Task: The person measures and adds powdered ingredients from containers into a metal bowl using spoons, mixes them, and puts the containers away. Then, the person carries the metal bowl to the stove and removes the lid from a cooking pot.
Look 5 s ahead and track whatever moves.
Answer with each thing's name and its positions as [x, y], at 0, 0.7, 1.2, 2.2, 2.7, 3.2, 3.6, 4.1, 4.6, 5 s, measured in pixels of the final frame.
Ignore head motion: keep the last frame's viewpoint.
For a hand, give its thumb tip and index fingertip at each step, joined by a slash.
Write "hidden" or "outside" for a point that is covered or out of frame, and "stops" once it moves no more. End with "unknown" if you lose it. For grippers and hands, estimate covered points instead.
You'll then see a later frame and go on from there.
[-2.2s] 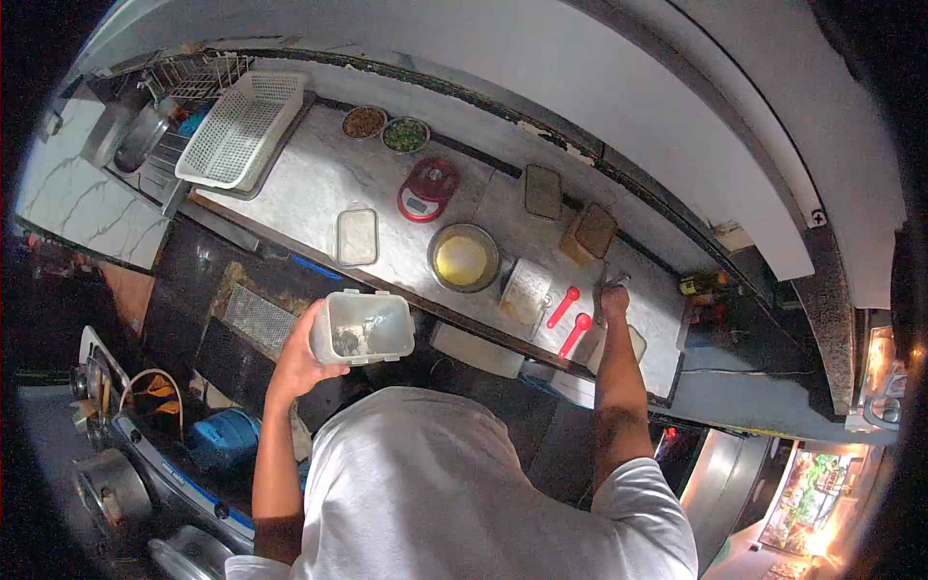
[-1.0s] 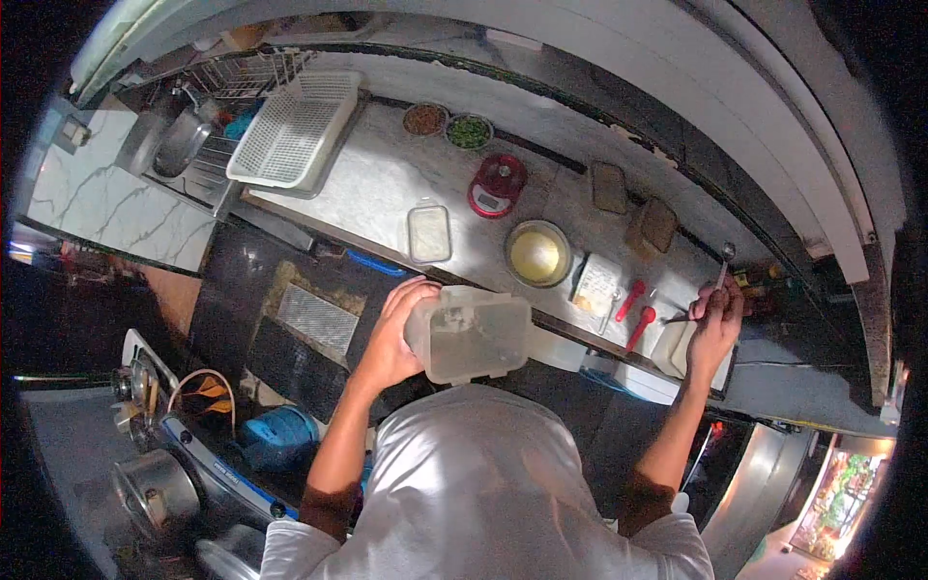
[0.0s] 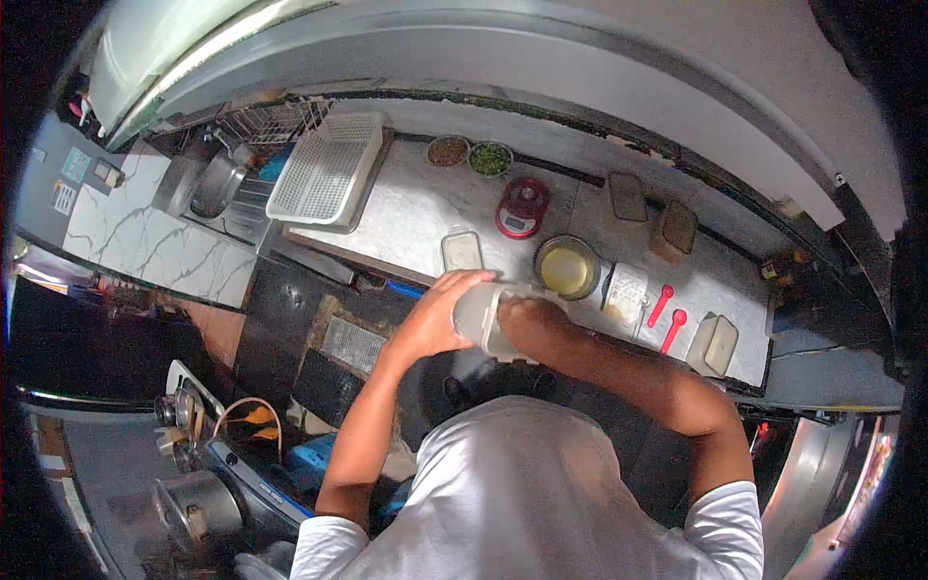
clear plastic container: [493, 319] [504, 347] [498, 318] [481, 323] [498, 331] [489, 327] [495, 333] [483, 309] [479, 311] [468, 309]
metal measuring spoon set: hidden hidden [554, 337] [535, 322] hidden hidden hidden [528, 335] [588, 257] [571, 279]
left hand: [477, 335]/[490, 271] [480, 358]/[511, 305] [469, 344]/[481, 283] [454, 343]/[455, 284] [483, 347]/[500, 285] [476, 351]/[498, 287] [475, 345]/[505, 288] [450, 330]/[471, 270] [457, 342]/[454, 276] [453, 345]/[438, 278]
right hand: [516, 326]/[512, 312] [500, 359]/[490, 346] [555, 333]/[544, 332] [548, 325]/[543, 313] [474, 334]/[463, 321] [501, 333]/[503, 326] [482, 344]/[477, 327] [532, 337]/[514, 334] [591, 267]/[585, 248] [573, 301]/[576, 271]

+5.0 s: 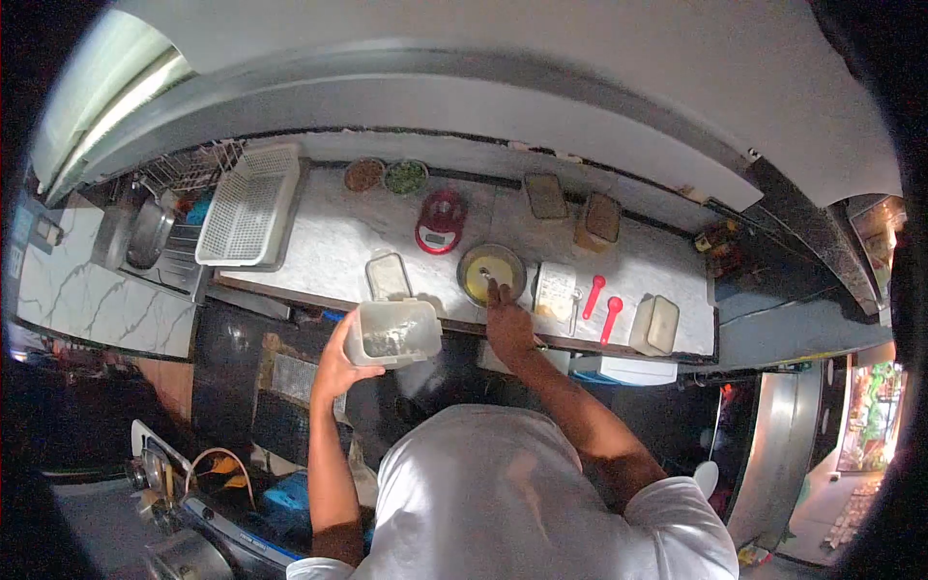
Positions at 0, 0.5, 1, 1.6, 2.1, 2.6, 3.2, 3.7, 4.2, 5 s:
clear plastic container: [393, 333] [401, 347] [433, 365] [477, 406] [484, 420] [482, 420] [472, 418] [471, 416] [464, 428] [458, 418]
metal measuring spoon set: [493, 287] [577, 317] [591, 296] [494, 297] [481, 327] [499, 314] [482, 317] [491, 320] [510, 288] [494, 291]
left hand: [385, 371]/[360, 308] [394, 383]/[367, 323] [411, 393]/[403, 329] [451, 418]/[474, 347] [454, 433]/[473, 352] [446, 436]/[467, 358] [443, 420]/[468, 348] [440, 399]/[460, 336] [423, 431]/[453, 343] [427, 409]/[455, 329]
right hand: [499, 309]/[497, 279] [599, 310]/[587, 292] [599, 314]/[589, 291] [510, 296]/[494, 278] [501, 316]/[487, 299] [493, 318]/[501, 295] [513, 332]/[519, 297] [516, 303]/[503, 289] [499, 318]/[519, 302] [496, 303]/[505, 292]

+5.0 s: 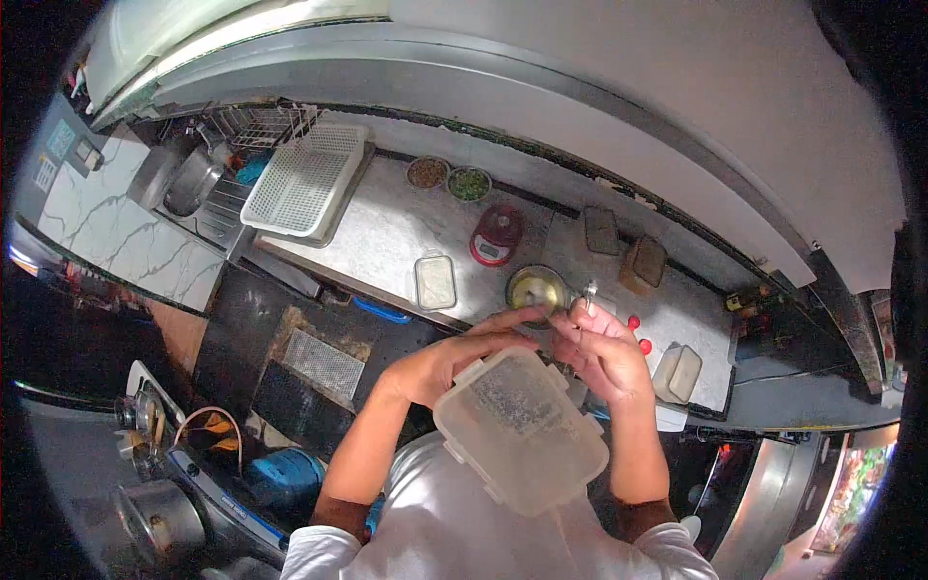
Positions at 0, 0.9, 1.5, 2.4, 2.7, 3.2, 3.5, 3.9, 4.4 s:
clear plastic container: [519, 429] [571, 437] [545, 425] [463, 362] [478, 358] [486, 375] [487, 379] [484, 380] [483, 353]
metal measuring spoon set: [576, 316] [628, 333] [604, 331] [595, 359] [571, 380] [564, 394] [559, 400] [544, 394] [521, 384]
left hand: [489, 416]/[534, 345] [521, 445]/[582, 371] [498, 438]/[552, 364] [428, 379]/[446, 308] [465, 387]/[481, 312] [466, 397]/[500, 332] [462, 392]/[509, 336] [459, 393]/[505, 336] [449, 375]/[483, 310]
right hand: [573, 328]/[583, 319] [664, 301]/[656, 283] [664, 295]/[645, 268] [595, 371]/[586, 353] [497, 373]/[499, 355] [494, 398]/[493, 386] [487, 392]/[486, 378] [482, 400]/[483, 389] [513, 386]/[502, 381]

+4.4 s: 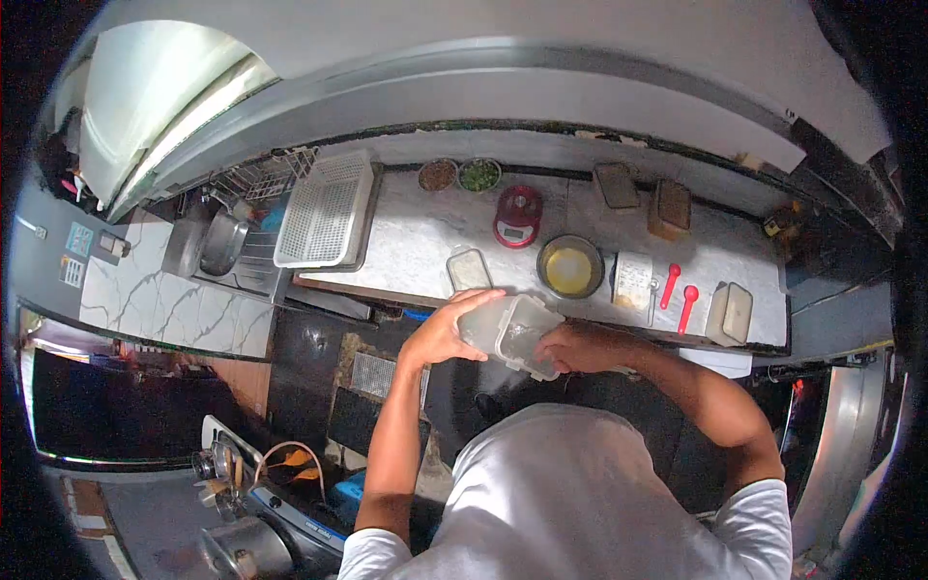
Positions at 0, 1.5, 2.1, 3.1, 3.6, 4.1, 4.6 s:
clear plastic container: [512, 332] [506, 321] [515, 315] [523, 310] [510, 313] [524, 311] [524, 315]
metal measuring spoon set: [558, 355] [532, 298] [588, 308] [584, 297] [615, 314] [608, 340] [601, 362]
left hand: [484, 359]/[502, 290] [500, 344]/[503, 274] [509, 341]/[503, 267] [502, 336]/[498, 260] [491, 329]/[507, 262] [505, 329]/[529, 265] [494, 340]/[522, 271]
right hand: [551, 359]/[540, 356] [523, 338]/[527, 326] [505, 317]/[506, 305] [494, 321]/[497, 313] [531, 325]/[530, 312] [526, 331]/[519, 311] [535, 346]/[519, 333]

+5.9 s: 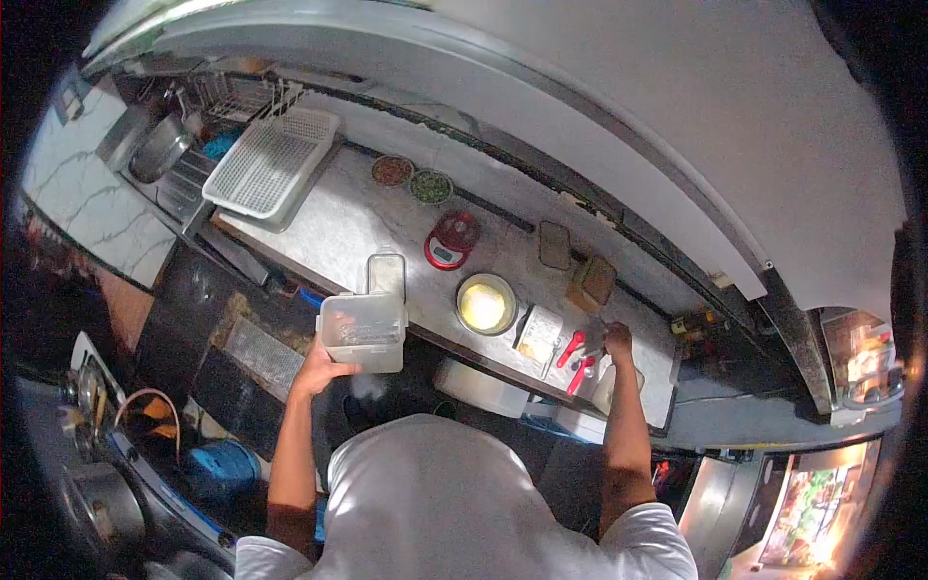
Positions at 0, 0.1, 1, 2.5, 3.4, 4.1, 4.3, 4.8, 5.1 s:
clear plastic container: [361, 332] [364, 338] [338, 354] [388, 339] [383, 371] [365, 377] [276, 312] [163, 96] [191, 70]
clear rectangular lid: [386, 275] [386, 275] [386, 275] [410, 329] [420, 346] [382, 338] [296, 286] [198, 103] hidden
left hand: [361, 367]/[343, 309] [360, 374]/[342, 316] [347, 390]/[313, 339] [387, 370]/[351, 321] [391, 398]/[357, 314] [368, 395]/[343, 337] [287, 339]/[217, 291] [176, 97]/[137, 100] [201, 53]/[167, 51]
right hand: [605, 326]/[604, 319] [606, 331]/[608, 329] [439, 321]/[436, 293] [428, 325]/[439, 305] [419, 393]/[387, 308] [381, 377]/[357, 303] [409, 297]/[411, 273] [451, 415]/[457, 407] [462, 472]/[463, 469]

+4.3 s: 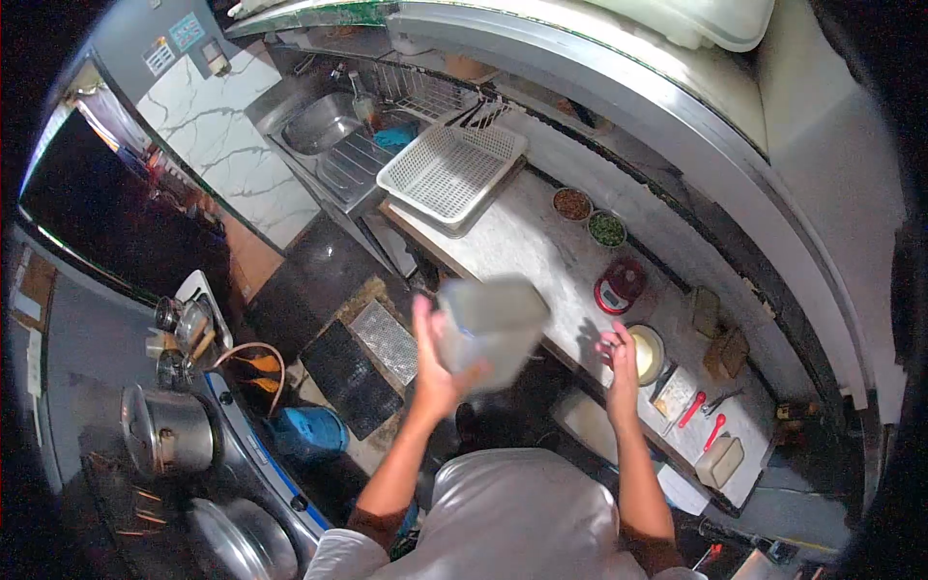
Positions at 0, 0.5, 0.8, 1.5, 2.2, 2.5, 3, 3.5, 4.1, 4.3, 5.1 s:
clear plastic container: [489, 333] [371, 78] [397, 60] hidden hidden hidden hidden hidden hidden hidden hidden
clear rectangular lid: [508, 312] [404, 95] hidden hidden hidden hidden hidden hidden hidden hidden hidden
container of yellow powder: [467, 65] [467, 65] [467, 65] [467, 65] [467, 65] [467, 65] [467, 65] [459, 71] [428, 122] [473, 266] [519, 342]
green oval lid: hidden hidden hidden hidden hidden hidden hidden hidden [384, 92] [486, 249] [618, 310]
left hand: [491, 360]/[428, 298] [390, 84]/[335, 74] [410, 45]/[367, 33] [435, 88]/[401, 73] [531, 413]/[535, 384] [503, 305]/[498, 287] [428, 51]/[406, 27] [470, 51]/[457, 25] [423, 143]/[400, 120] [489, 288]/[467, 253] [528, 369]/[509, 329]
right hand: [612, 347]/[610, 323] [584, 452]/[590, 446] [568, 505]/[569, 502] [579, 488]/[580, 484] [721, 451]/[719, 451] [708, 406]/[705, 404] [630, 423]/[631, 421] [626, 470]/[626, 469] [570, 395]/[573, 383] [549, 370]/[564, 345] [644, 300]/[644, 300]

